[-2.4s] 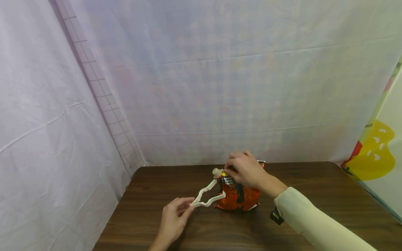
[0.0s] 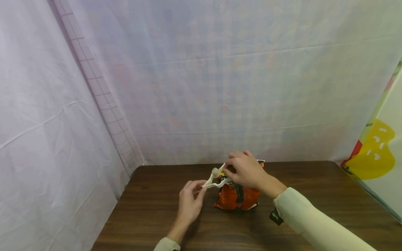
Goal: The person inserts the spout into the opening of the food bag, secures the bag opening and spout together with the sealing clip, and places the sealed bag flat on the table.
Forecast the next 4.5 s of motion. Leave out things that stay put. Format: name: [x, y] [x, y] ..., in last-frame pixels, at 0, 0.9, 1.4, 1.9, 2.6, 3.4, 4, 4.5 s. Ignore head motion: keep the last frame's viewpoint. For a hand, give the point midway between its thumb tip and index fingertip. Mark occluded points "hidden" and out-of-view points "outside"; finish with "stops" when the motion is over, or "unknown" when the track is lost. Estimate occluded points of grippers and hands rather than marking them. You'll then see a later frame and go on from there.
cream plastic sealing clip: [216, 179] [217, 178] [218, 178] [219, 177] [220, 174] stops
left hand: [212, 184] [214, 182] [215, 181] [215, 181] [215, 181] [219, 179] stops
right hand: [229, 170] [229, 170] [230, 169] [228, 166] [229, 165] [231, 164] stops

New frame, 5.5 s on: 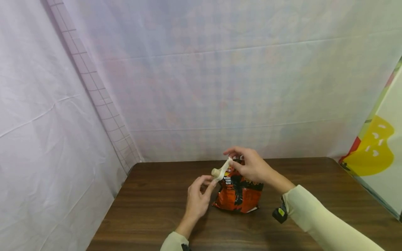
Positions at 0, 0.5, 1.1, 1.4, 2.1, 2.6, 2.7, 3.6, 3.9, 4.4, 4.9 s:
left hand: [221, 179] [221, 180] [225, 184] stops
right hand: [231, 158] [230, 159] [230, 159] [230, 159] [236, 160] [245, 161] [247, 162] [259, 171] [263, 183] [261, 188] [262, 188]

